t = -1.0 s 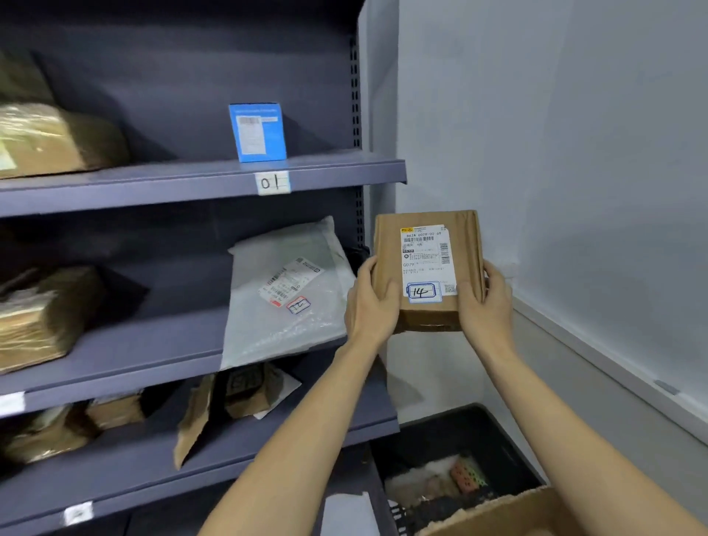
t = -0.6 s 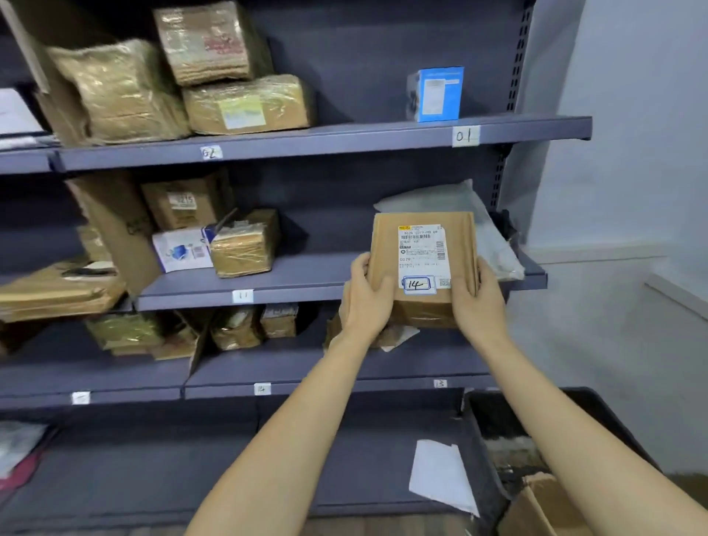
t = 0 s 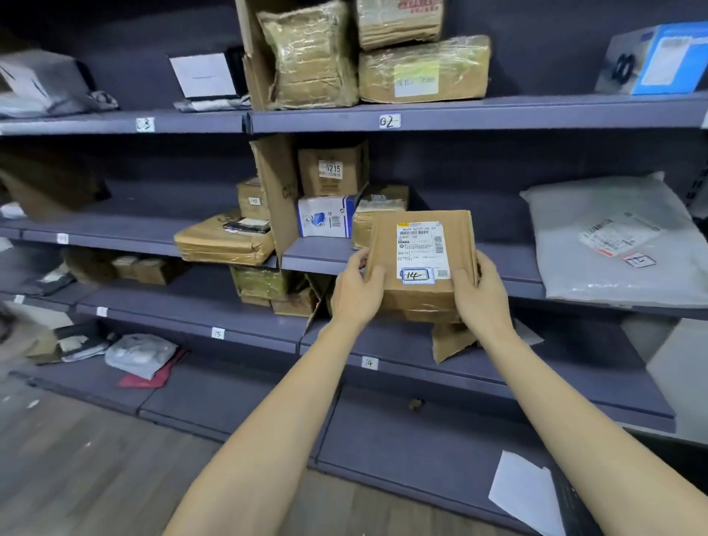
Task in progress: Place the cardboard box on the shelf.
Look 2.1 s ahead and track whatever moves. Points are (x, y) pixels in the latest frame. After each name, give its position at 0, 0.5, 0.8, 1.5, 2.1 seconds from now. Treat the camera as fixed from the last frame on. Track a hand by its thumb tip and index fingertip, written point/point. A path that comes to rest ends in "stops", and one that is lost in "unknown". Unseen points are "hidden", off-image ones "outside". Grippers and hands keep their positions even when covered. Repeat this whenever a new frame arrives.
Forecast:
brown cardboard box with white label marked 14: (423, 263) (382, 247) (354, 304) (374, 327) (370, 287)
left hand: (381, 264)/(371, 249) (350, 252)/(342, 233) (323, 315)/(321, 292) (350, 328)/(351, 319) (352, 278)/(345, 274)
right hand: (457, 264)/(469, 245) (411, 249)/(426, 233) (380, 317)/(389, 296) (396, 335)/(408, 329) (383, 282)/(391, 283)

